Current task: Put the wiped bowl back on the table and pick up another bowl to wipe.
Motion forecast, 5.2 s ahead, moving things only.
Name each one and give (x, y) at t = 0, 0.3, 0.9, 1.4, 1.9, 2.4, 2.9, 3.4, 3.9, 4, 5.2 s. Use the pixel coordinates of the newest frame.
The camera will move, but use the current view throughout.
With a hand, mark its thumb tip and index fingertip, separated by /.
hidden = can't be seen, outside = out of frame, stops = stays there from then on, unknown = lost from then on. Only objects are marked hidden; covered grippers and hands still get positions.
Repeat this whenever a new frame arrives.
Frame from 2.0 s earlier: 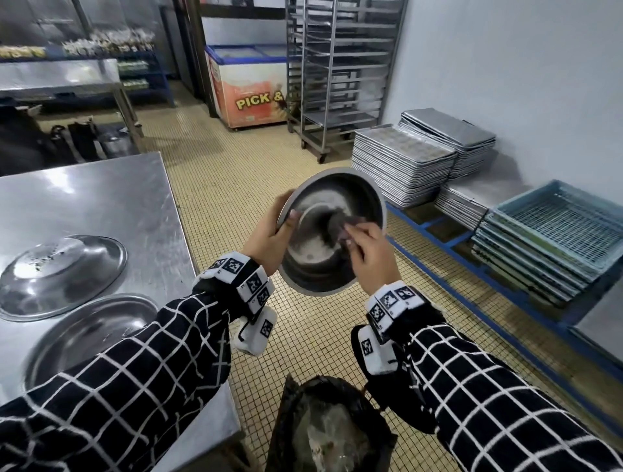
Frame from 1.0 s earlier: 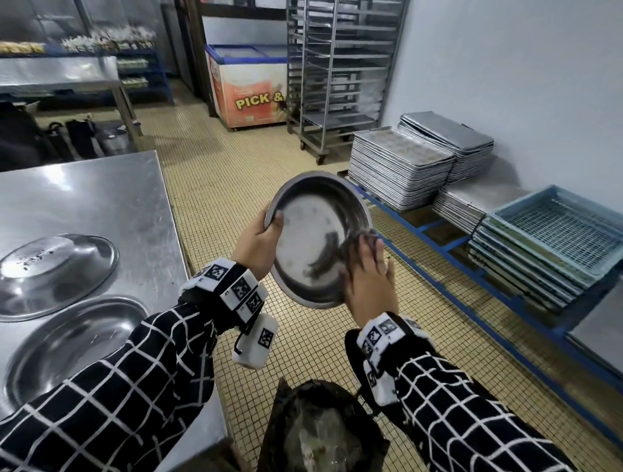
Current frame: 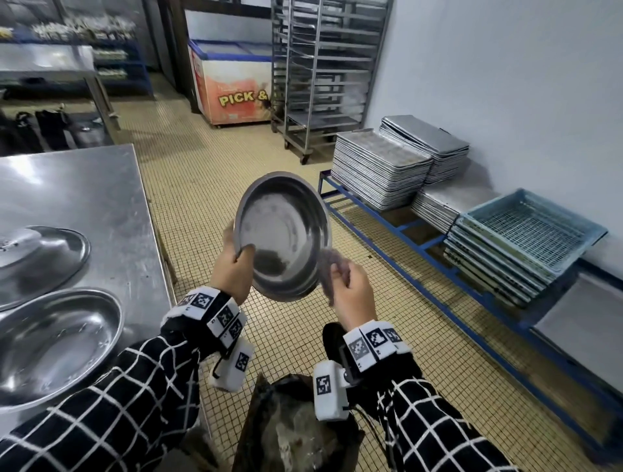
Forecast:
steel bowl: (282, 236) (287, 235) (279, 250) (283, 259) (243, 217) (240, 226) (258, 243) (278, 272) (253, 229) (247, 237) (259, 289)
purple-gray cloth: (332, 270) (269, 280) (308, 265) (341, 238) (326, 238) (254, 268) (293, 263) (335, 239) (322, 259) (319, 263) (297, 248)
left hand: (253, 242)/(246, 222) (249, 240)/(247, 222) (248, 239)/(248, 223) (243, 256)/(239, 247) (212, 234)/(187, 206) (187, 208)/(187, 202) (218, 212)/(224, 202) (231, 227)/(243, 233) (218, 237)/(209, 221) (213, 238)/(200, 215) (219, 251)/(229, 278)
right hand: (328, 265)/(325, 267) (269, 301)/(256, 281) (296, 286)/(294, 264) (334, 244)/(335, 245) (324, 233)/(325, 232) (255, 291)/(252, 269) (288, 287)/(281, 261) (329, 244)/(331, 250) (321, 252)/(315, 258) (316, 254)/(313, 261) (296, 263)/(302, 242)

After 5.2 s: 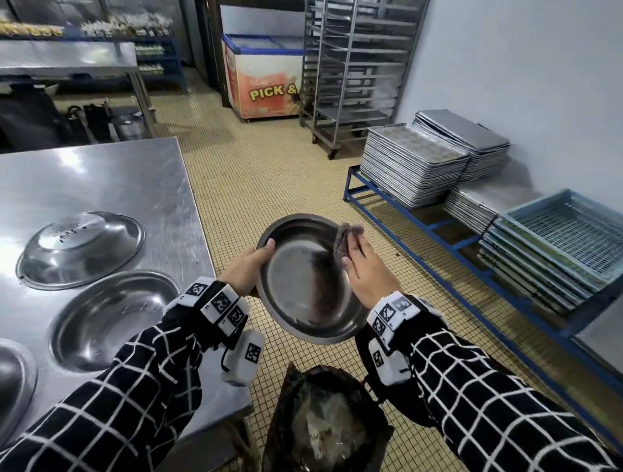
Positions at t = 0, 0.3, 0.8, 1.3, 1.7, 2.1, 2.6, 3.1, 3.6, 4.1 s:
steel bowl: (311, 278) (309, 273) (321, 270) (327, 247) (327, 233) (333, 245) (342, 218) (336, 223) (336, 233) (333, 233)
purple-gray cloth: (346, 241) (351, 261) (366, 255) (382, 247) (383, 243) (385, 244) (379, 255) (384, 253) (379, 227) (342, 288)
left hand: (276, 240)/(282, 267) (261, 235)/(278, 260) (275, 233)/(292, 247) (284, 231)/(288, 232) (278, 232)/(291, 240) (291, 215)/(304, 226) (319, 233)/(312, 231) (300, 226)/(308, 234) (304, 225)/(304, 216) (301, 223)/(296, 210)
right hand: (345, 256)/(350, 236) (360, 249)/(356, 243) (374, 241)/(368, 239) (389, 239)/(385, 230) (393, 237)/(393, 231) (391, 240)/(389, 230) (376, 258)/(393, 246) (386, 252)/(381, 245) (385, 234)/(384, 211) (352, 287)/(340, 280)

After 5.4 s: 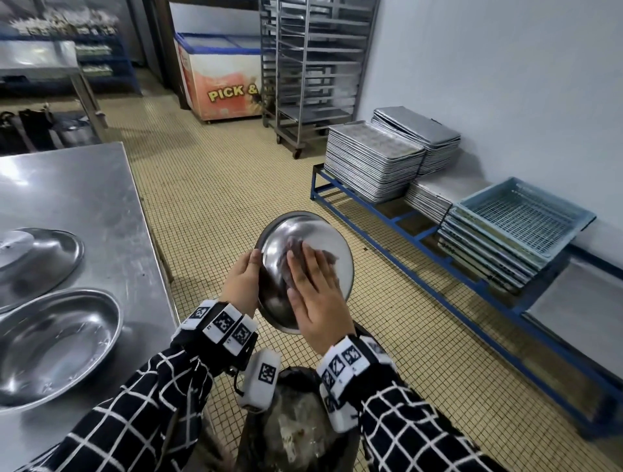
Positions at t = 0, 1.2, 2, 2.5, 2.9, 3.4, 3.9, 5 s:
steel bowl: (304, 270) (278, 268) (275, 289) (289, 291) (292, 293) (286, 311) (274, 289) (283, 306)
purple-gray cloth: (304, 259) (278, 267) (318, 252) (341, 267) (354, 268) (306, 244) (309, 249) (301, 237)
left hand: (259, 247)/(270, 251) (229, 241)/(245, 248) (240, 244)/(250, 260) (239, 252)/(255, 265) (234, 274)/(244, 275) (259, 267)/(269, 279) (251, 254)/(259, 261) (245, 261)/(254, 270)
right hand: (296, 282)/(299, 245) (277, 288)/(278, 253) (321, 259)/(317, 250) (347, 275)/(340, 268) (352, 264)/(342, 266) (307, 259)/(304, 246) (308, 269)/(308, 247) (305, 244)/(300, 237)

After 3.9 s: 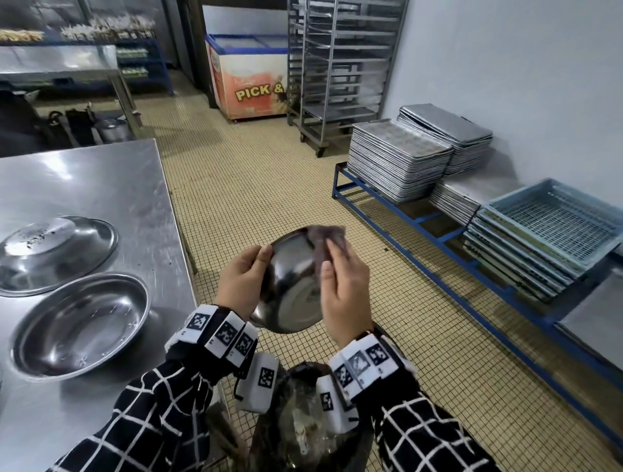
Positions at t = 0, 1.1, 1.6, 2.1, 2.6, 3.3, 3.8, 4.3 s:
steel bowl: (292, 279) (300, 296) (289, 281) (298, 275) (311, 298) (293, 290) (302, 277) (313, 271)
purple-gray cloth: (327, 242) (320, 230) (330, 238) (360, 238) (346, 246) (335, 244) (349, 240) (370, 298)
left hand: (271, 245)/(278, 251) (265, 251)/(273, 260) (250, 241)/(261, 257) (247, 242)/(263, 253) (254, 258)/(259, 247) (254, 255)/(265, 262) (268, 244)/(278, 253) (267, 251)/(264, 243)
right hand: (326, 261)/(327, 240) (324, 237)/(319, 230) (333, 253)/(335, 242) (359, 245)/(357, 234) (346, 246)/(336, 244) (339, 257)/(337, 255) (349, 253)/(350, 241) (358, 273)/(349, 275)

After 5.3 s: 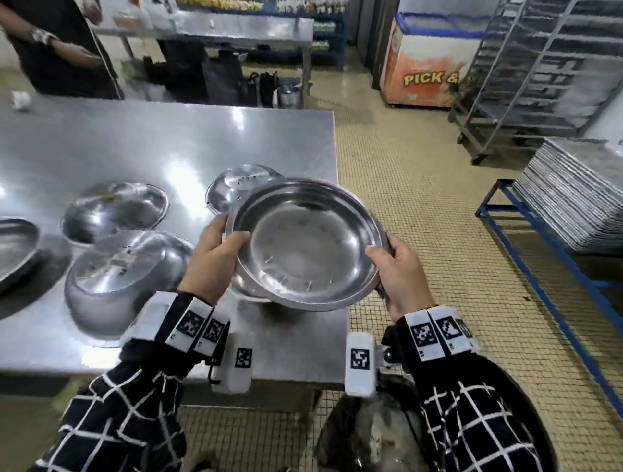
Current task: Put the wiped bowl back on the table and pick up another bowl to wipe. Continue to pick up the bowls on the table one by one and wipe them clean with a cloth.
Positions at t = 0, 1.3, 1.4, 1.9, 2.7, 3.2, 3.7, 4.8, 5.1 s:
steel bowl: (305, 242) (166, 157) (171, 158) (175, 166) (169, 165) (169, 165) (169, 165) hidden hidden
purple-gray cloth: hidden hidden hidden (215, 149) (22, 212) (14, 189) (264, 204) (569, 302) (461, 266)
steel bowl: (12, 250) (12, 250) (8, 250) outside outside outside (197, 176) (494, 296) (492, 284)
left hand: (240, 230)/(245, 217) (132, 173)/(129, 163) (139, 174)/(135, 164) (146, 176)/(137, 162) outside outside (148, 169)/(161, 182) (469, 261)/(476, 250) (469, 241)/(482, 232)
right hand: (359, 246)/(352, 240) (204, 149)/(209, 154) (207, 153)/(213, 158) (213, 154)/(215, 150) (23, 224)/(25, 212) (17, 196)/(28, 199) (248, 201)/(257, 200) (554, 313)/(565, 304) (463, 284)/(462, 264)

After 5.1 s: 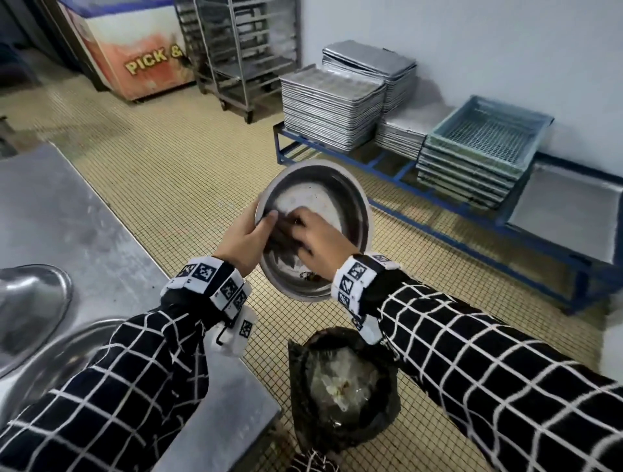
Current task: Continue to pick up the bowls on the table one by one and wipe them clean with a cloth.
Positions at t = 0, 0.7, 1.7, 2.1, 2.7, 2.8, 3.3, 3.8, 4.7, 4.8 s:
purple-gray cloth: (284, 232) (325, 203) (329, 143) (300, 210) (323, 136) (301, 165) (340, 205) (316, 205) (372, 166) (378, 171)
steel bowl: (314, 230) (313, 191) (322, 191) (315, 171) (318, 166) (328, 167) (290, 162) (306, 168) (313, 199) (311, 184)
left hand: (273, 210)/(277, 194) (276, 176)/(277, 154) (294, 167)/(293, 157) (280, 149)/(281, 139) (288, 147)/(282, 131) (291, 144)/(287, 133) (261, 150)/(252, 134) (267, 145)/(262, 138) (276, 172)/(258, 163) (284, 179)/(247, 152)
right hand: (297, 246)/(284, 229) (337, 218)/(329, 207) (337, 161)/(326, 146) (312, 223)/(301, 216) (328, 152)/(319, 135) (313, 173)/(295, 156) (344, 201)/(327, 189) (321, 222)/(305, 204) (363, 165)/(365, 169) (366, 166)/(367, 171)

